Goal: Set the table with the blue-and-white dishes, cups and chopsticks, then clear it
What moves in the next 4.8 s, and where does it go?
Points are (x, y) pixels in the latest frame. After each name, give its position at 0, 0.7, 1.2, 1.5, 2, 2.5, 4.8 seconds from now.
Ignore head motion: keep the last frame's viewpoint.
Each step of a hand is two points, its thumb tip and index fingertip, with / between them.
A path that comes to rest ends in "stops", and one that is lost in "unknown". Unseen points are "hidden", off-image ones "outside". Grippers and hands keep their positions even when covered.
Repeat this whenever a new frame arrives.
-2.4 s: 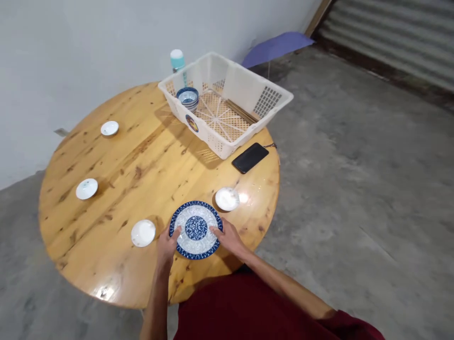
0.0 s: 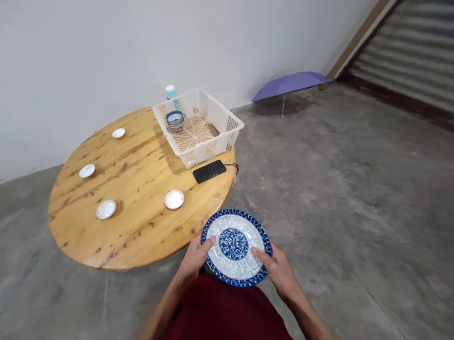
blue-and-white patterned plates: (236, 246) (210, 157) (196, 118) (196, 131) (197, 145) (195, 149) (203, 149)
left hand: (217, 235)/(220, 231) (190, 154)/(189, 164) (182, 121)/(184, 127) (186, 134)/(186, 137) unknown
right hand: (252, 246)/(249, 240) (224, 156)/(226, 157) (207, 120)/(207, 118) (204, 130)/(203, 129) (205, 143)/(204, 141) (203, 145)/(202, 144) (187, 262)/(181, 260)

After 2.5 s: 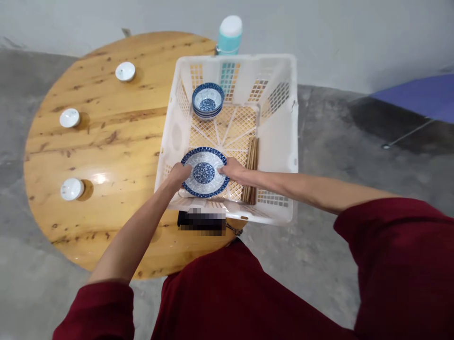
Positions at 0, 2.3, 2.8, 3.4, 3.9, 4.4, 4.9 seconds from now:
blue-and-white patterned plates: (204, 172) (214, 179) stops
right hand: (218, 172)/(219, 168) (111, 324)/(110, 309) (84, 277)/(84, 271) (57, 248)/(62, 246) (10, 252)/(18, 247) (18, 211)/(23, 208) (28, 180)/(38, 177)

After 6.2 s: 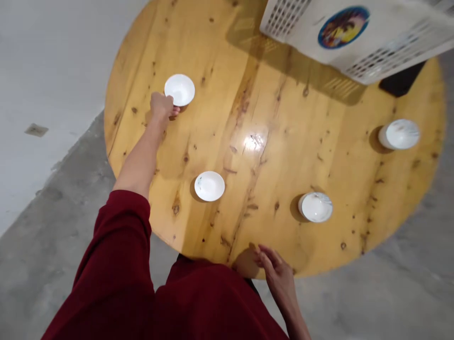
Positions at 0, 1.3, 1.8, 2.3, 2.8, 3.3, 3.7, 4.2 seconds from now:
small white dish: (179, 90) (210, 186) (210, 186) (314, 207) (321, 200) (310, 195) (312, 195) (338, 233)
left hand: (168, 97)/(174, 103) (199, 182)/(197, 178) (202, 183)/(202, 182) (308, 206)/(306, 206) (329, 200)/(319, 196) (310, 197)/(303, 190) (315, 194)/(308, 197) (347, 234)/(332, 236)
right hand: (260, 250)/(257, 249) (220, 185)/(225, 177) (223, 190)/(219, 188) (337, 216)/(324, 209) (344, 205)/(331, 198) (335, 200)/(324, 190) (334, 200)/(324, 200) (372, 244)/(355, 235)

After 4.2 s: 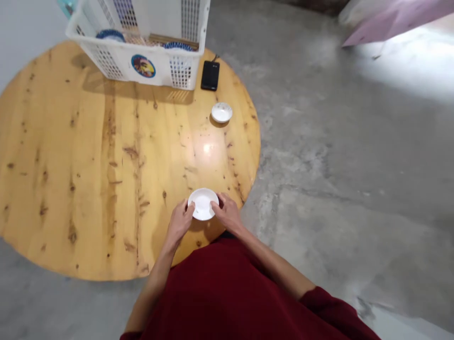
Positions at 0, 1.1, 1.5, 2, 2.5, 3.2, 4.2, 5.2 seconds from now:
small white dish: (203, 204) (324, 188) (299, 147) (252, 106) (226, 107) (221, 112) (233, 106) (258, 79)
left hand: (195, 202)/(196, 208) (313, 185)/(311, 193) (293, 146)/(292, 153) (246, 110)/(242, 113) (223, 112)/(222, 115) (217, 117)/(214, 120) (228, 102)/(225, 117) (255, 72)/(252, 86)
right hand: (213, 202)/(211, 200) (336, 184)/(322, 184) (308, 143)/(297, 145) (259, 100)/(250, 104) (233, 100)/(225, 104) (225, 104)/(219, 107) (234, 97)/(230, 101) (259, 73)/(251, 80)

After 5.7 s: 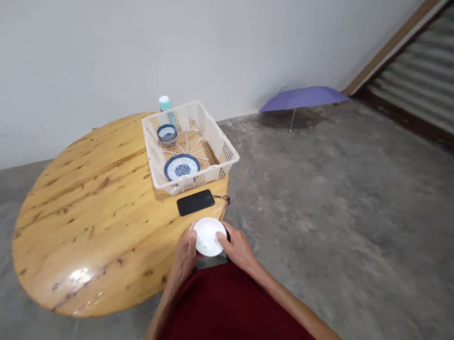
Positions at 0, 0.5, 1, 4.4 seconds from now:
small white dish: (209, 236) (231, 206) (209, 162) (189, 127)
left hand: (195, 229)/(200, 223) (220, 203)/(216, 200) (201, 163)/(205, 170) (158, 167)/(149, 166)
right hand: (218, 233)/(213, 227) (237, 202)/(230, 203) (216, 160)/(215, 166) (170, 114)/(163, 113)

